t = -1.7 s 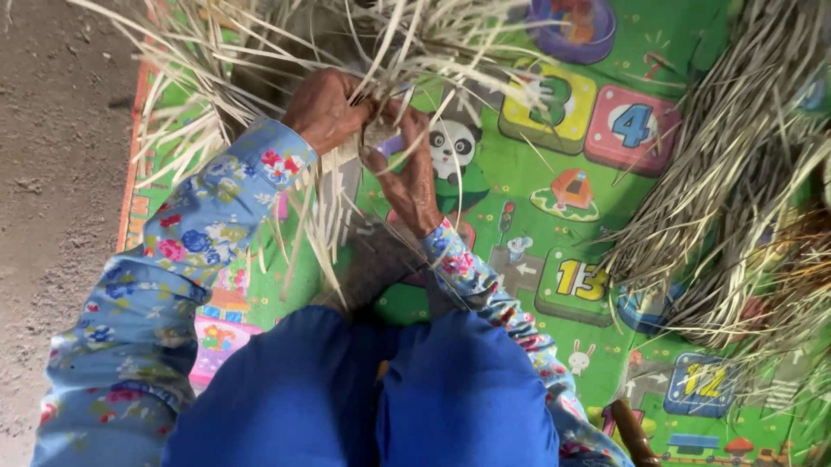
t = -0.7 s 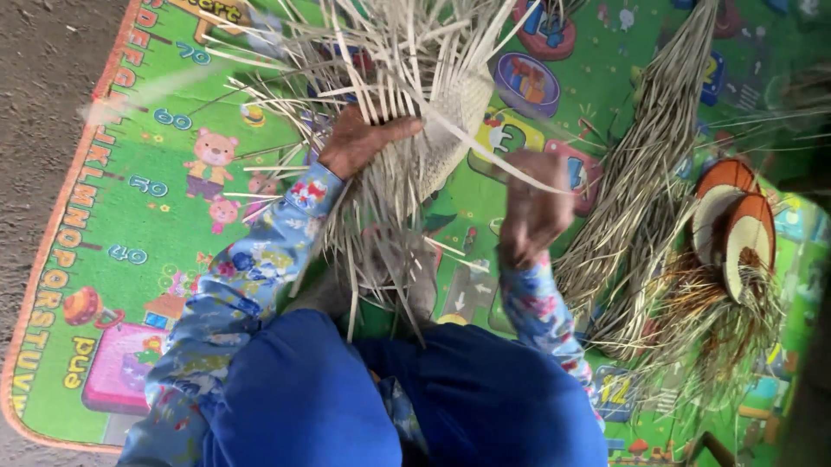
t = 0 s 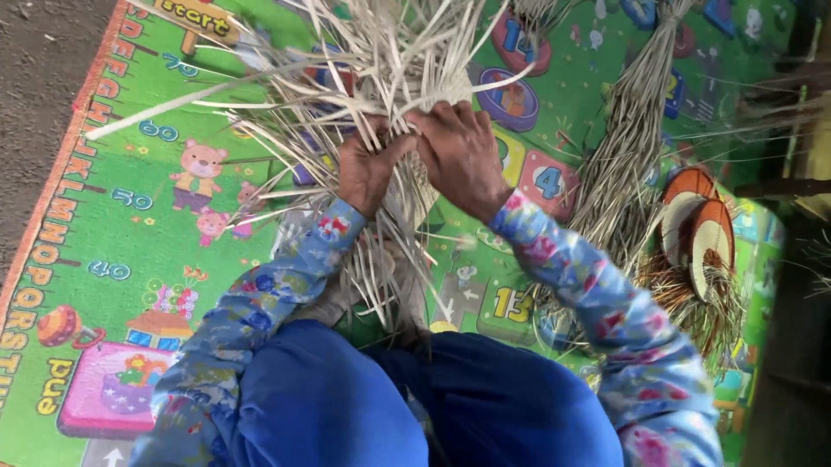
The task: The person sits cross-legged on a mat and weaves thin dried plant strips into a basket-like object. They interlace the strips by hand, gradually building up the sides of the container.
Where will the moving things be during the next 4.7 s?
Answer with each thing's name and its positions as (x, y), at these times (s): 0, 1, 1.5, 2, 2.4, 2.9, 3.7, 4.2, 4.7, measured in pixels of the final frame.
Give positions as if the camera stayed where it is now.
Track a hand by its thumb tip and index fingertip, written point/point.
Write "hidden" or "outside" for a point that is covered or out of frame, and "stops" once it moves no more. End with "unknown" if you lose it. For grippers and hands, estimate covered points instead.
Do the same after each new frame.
partly woven straw basket: (393, 117) (399, 118) (395, 122) (395, 147) (404, 150) (405, 143) stops
left hand: (412, 133)/(401, 131) (373, 144)/(429, 133) (380, 117)/(380, 127) (377, 151)/(375, 160) (378, 152)/(374, 164) (387, 150)/(395, 155) (393, 160)/(402, 159) (398, 159)/(409, 153) (399, 151)/(408, 163)
right hand: (419, 141)/(411, 126) (585, 353)/(589, 324) unknown

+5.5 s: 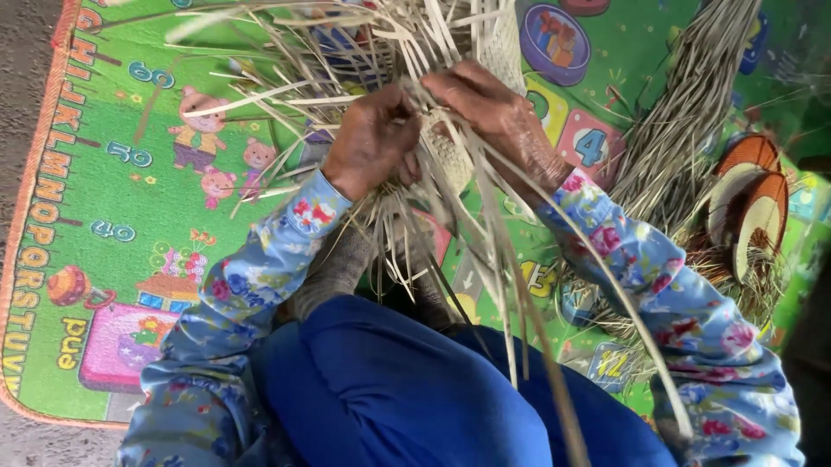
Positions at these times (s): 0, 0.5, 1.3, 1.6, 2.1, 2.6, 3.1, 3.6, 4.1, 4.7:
left hand: (418, 123)/(429, 125) (428, 122)/(438, 119) (428, 119)/(439, 125) (430, 104)/(422, 130) (428, 115)/(437, 111) (423, 109)/(435, 111) (434, 101)/(437, 83) (448, 115)/(452, 104) (459, 123)/(449, 111) (472, 124)/(468, 86)
right hand: (422, 90)/(420, 79) (423, 106)/(436, 112) (503, 114)/(466, 81) (437, 128)/(437, 119) (441, 86)/(446, 99) (439, 79)/(452, 85) (446, 83)/(441, 101) (446, 88)/(455, 92) (468, 99)/(467, 103) (470, 90)/(474, 91)

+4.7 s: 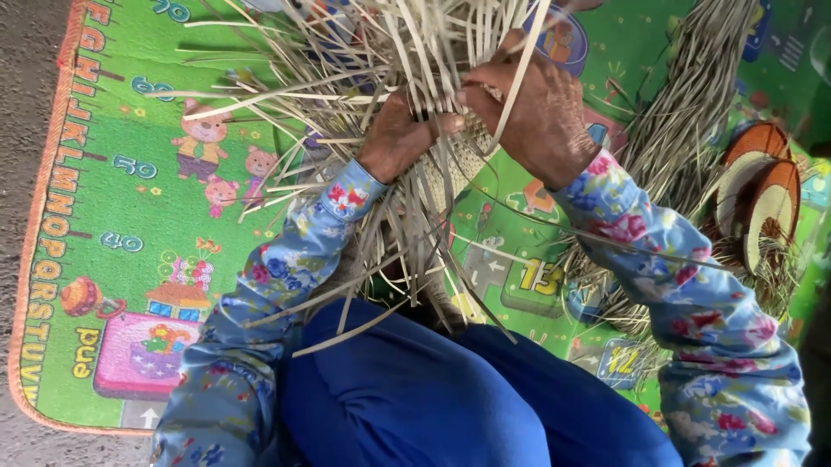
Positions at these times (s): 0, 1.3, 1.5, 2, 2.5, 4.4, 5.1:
partly woven straw basket: (435, 104) (432, 101) (430, 102) (430, 104) (443, 106) (417, 88) (417, 82)
left hand: (467, 122)/(462, 84) (405, 102)/(420, 99) (447, 109)/(432, 134) (458, 138)/(452, 138) (474, 148)/(465, 131) (377, 91)/(385, 119) (437, 114)/(425, 91)
right hand: (463, 88)/(467, 89) (447, 93)/(448, 98) (445, 115)/(452, 123) (400, 130)/(421, 52) (613, 36)/outside (477, 11)/(482, 30) (438, 110)/(443, 87)

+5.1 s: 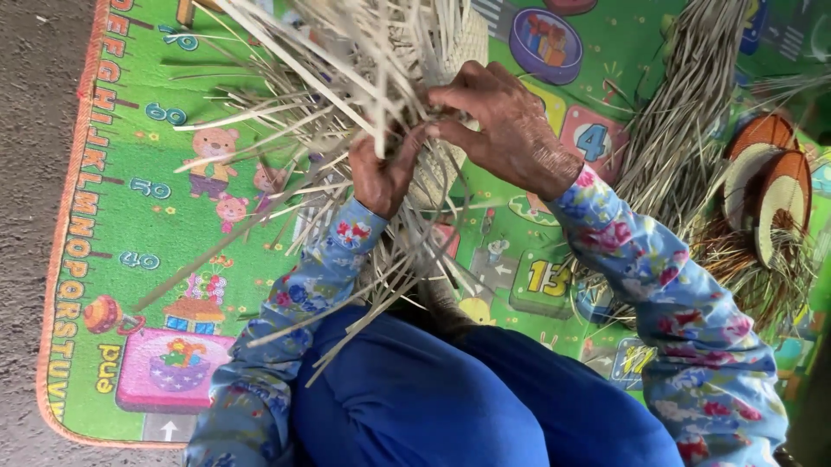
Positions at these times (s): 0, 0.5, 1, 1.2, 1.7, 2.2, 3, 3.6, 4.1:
partly woven straw basket: (409, 97) (411, 89) (414, 97) (416, 98) (420, 100) (421, 94) (448, 94) (453, 101) (446, 110)
left hand: (430, 126)/(417, 105) (398, 92)/(413, 83) (402, 98)/(396, 102) (401, 138)/(398, 125) (412, 133)/(407, 150) (406, 140)/(412, 130) (426, 127)/(425, 138) (416, 125)/(428, 107) (410, 127)/(410, 119)
right hand: (430, 123)/(434, 101) (421, 138)/(410, 105) (452, 116)/(427, 100) (450, 111)/(459, 110) (466, 115)/(438, 105) (454, 126)/(420, 117) (452, 101)/(443, 112) (422, 102)/(434, 102) (423, 102)/(430, 86)

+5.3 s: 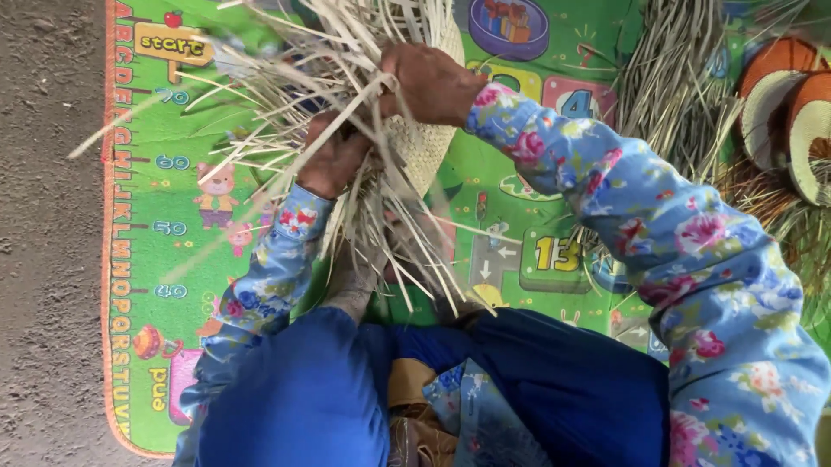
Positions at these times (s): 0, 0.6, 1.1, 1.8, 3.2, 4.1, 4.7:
partly woven straw basket: (396, 101) (392, 101) (377, 98) (379, 99) (378, 104) stops
left hand: (378, 122)/(382, 123) (362, 110)/(387, 112) (372, 116)/(374, 107) (320, 109)/(333, 101) (388, 125)/(385, 113) (374, 150)/(370, 103) (400, 128)/(405, 113)
right hand: (369, 101)/(381, 89) (399, 83)/(378, 78) (392, 120)/(388, 123) (403, 96)/(382, 102) (391, 93)/(408, 101) (385, 80)/(399, 99) (397, 81)/(406, 98)

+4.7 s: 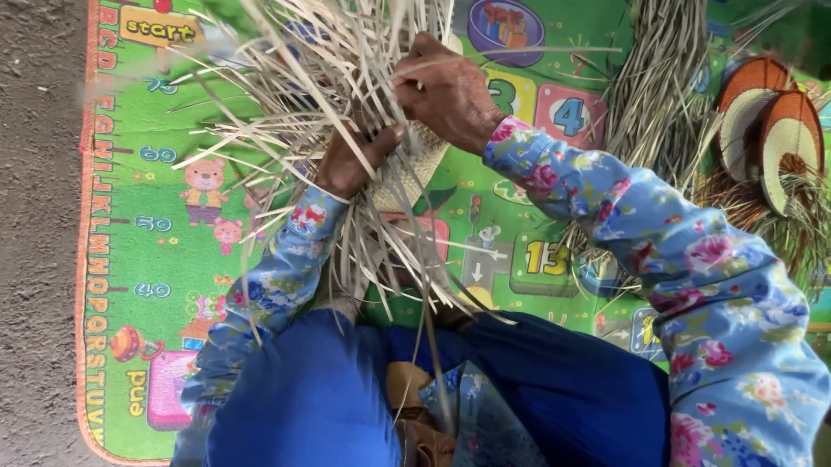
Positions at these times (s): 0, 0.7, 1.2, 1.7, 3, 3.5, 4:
partly woven straw basket: (383, 106) (381, 91) (387, 103) (396, 100) (392, 99) (391, 118) (395, 119)
left hand: (402, 130)/(407, 114) (380, 99)/(366, 96) (415, 131)/(410, 131) (417, 148)/(395, 139) (408, 131)/(400, 125) (368, 187)/(329, 158) (371, 163)/(374, 152)
right hand: (402, 82)/(410, 100) (325, 161)/(320, 152) (418, 122)/(413, 126) (420, 133)/(412, 129) (425, 187)/(395, 120) (411, 161)/(391, 136) (419, 163)/(392, 145)

